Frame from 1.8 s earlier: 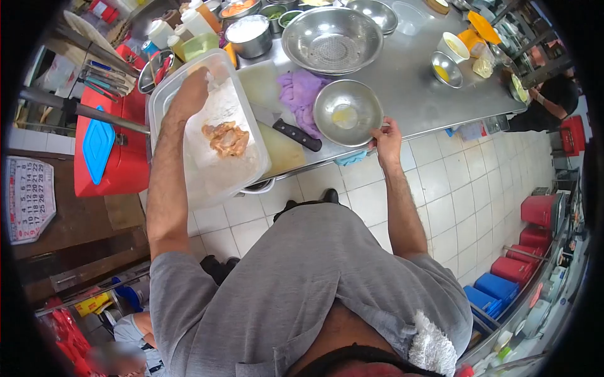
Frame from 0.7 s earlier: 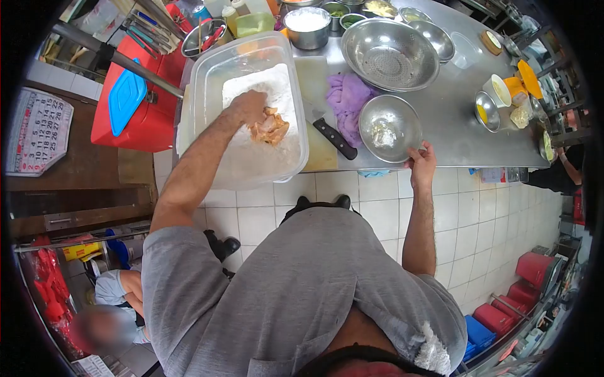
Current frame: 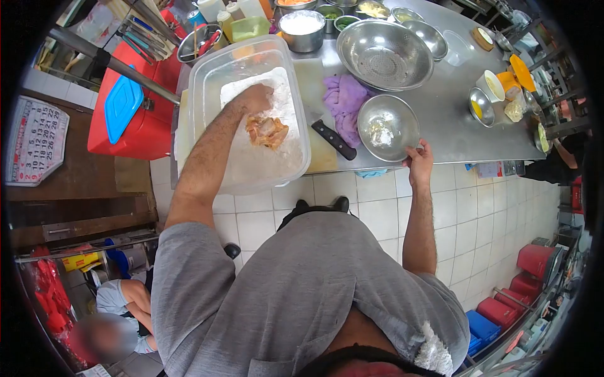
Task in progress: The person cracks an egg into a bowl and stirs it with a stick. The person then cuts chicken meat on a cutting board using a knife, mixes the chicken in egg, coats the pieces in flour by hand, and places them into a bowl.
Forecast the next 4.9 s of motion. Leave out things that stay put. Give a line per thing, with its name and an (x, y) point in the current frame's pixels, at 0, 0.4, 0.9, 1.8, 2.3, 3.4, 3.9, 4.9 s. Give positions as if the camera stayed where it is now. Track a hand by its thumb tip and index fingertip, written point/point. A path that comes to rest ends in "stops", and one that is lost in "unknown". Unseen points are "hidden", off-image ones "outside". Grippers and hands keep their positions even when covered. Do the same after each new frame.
chicken piece: (264, 98) (264, 94) (268, 96) (275, 89) (275, 96) (270, 92) (257, 86) (389, 141)
left hand: (266, 106)/(268, 95) (263, 102)/(267, 89) (267, 102)/(272, 87) (271, 102)/(272, 77) (270, 110)/(282, 93) (265, 105)/(273, 88) (255, 96)/(256, 74) (279, 84)/(288, 67)
right hand: (408, 146)/(415, 139) (408, 147)/(415, 139) (408, 147)/(414, 138) (407, 148)/(414, 141) (406, 149)/(414, 140) (404, 148)/(412, 139) (406, 154)/(416, 147) (416, 157)/(426, 149)

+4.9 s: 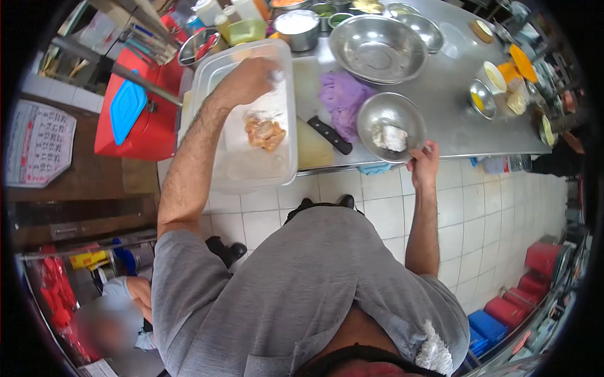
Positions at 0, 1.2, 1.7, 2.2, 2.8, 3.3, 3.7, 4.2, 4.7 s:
chicken piece: hidden (258, 121) (253, 104) (269, 105) (244, 135) (252, 98) (268, 98) (270, 111) (257, 87)
left hand: (269, 81)/(277, 65) (258, 118)/(269, 106) (249, 113)/(254, 101) (264, 108)/(267, 101) (236, 153)/(237, 147) (247, 110)/(246, 102) (266, 100)/(268, 96) (265, 115)/(273, 108) (258, 90)/(264, 85)
right hand: (413, 150)/(423, 142) (405, 146)/(414, 139) stops

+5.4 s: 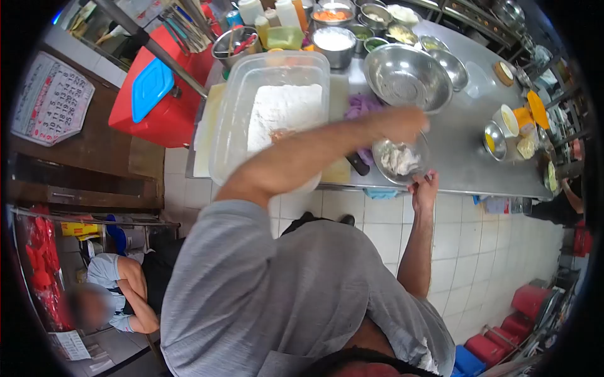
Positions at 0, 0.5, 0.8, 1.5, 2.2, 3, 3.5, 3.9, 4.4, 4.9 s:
clump of chicken pieces: (282, 136) (292, 146) (284, 125) (289, 123) (291, 123) (292, 115) (300, 115) (304, 111) (297, 120) (295, 109)
left hand: (407, 136)/(417, 132) (295, 153)/(297, 143) (290, 122)/(291, 120) (283, 116)/(294, 105) (270, 122)/(282, 119) (287, 125)/(299, 114) (277, 129)/(282, 118) (281, 121)/(291, 104) (275, 127)/(284, 112) (273, 117)/(278, 103)

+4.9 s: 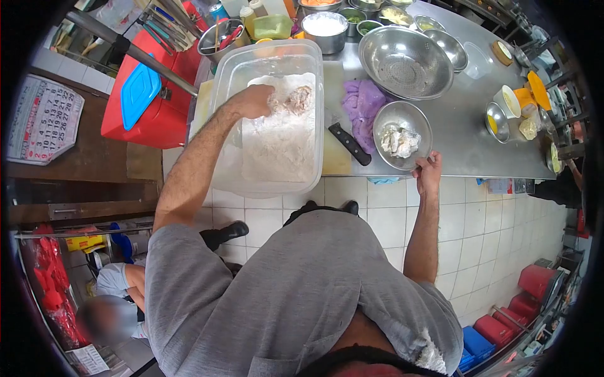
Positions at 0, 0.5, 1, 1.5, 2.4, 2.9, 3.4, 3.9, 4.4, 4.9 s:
small steel mixing bowl: (402, 136) (402, 135) (402, 136) (402, 135) (402, 136) (401, 135) (400, 136) (404, 133) (393, 127) (401, 140)
clump of chicken pieces: (289, 101) (294, 107) (292, 113) (298, 111) (275, 101) (290, 101) (295, 109) (277, 105) (363, 85) (395, 133)
left hand: (266, 111)/(270, 95) (277, 124)/(282, 121) (283, 131)/(283, 124) (294, 134)/(304, 114) (264, 108)/(275, 97) (275, 110)/(276, 96) (286, 133)/(286, 129) (262, 112)/(268, 106) (351, 76)/(369, 64) (372, 100)/(390, 86)

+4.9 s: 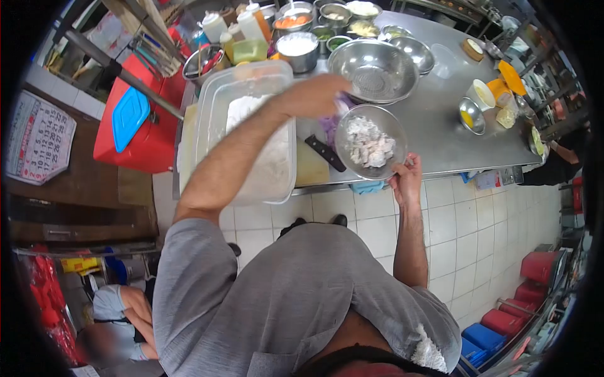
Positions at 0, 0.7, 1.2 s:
small steel mixing bowl: (371, 142) (388, 149) (384, 145)
chicken piece: (379, 153) (393, 160) (390, 156)
chicken piece: (367, 155) (382, 160) (379, 156)
clump of chicken pieces: (365, 137) (383, 145) (380, 141)
left hand: (336, 107)/(351, 92) (264, 120)/(266, 115) (261, 123)/(265, 111)
right hand: (394, 164)/(406, 155) (404, 170)/(415, 164) (401, 166)/(411, 160)

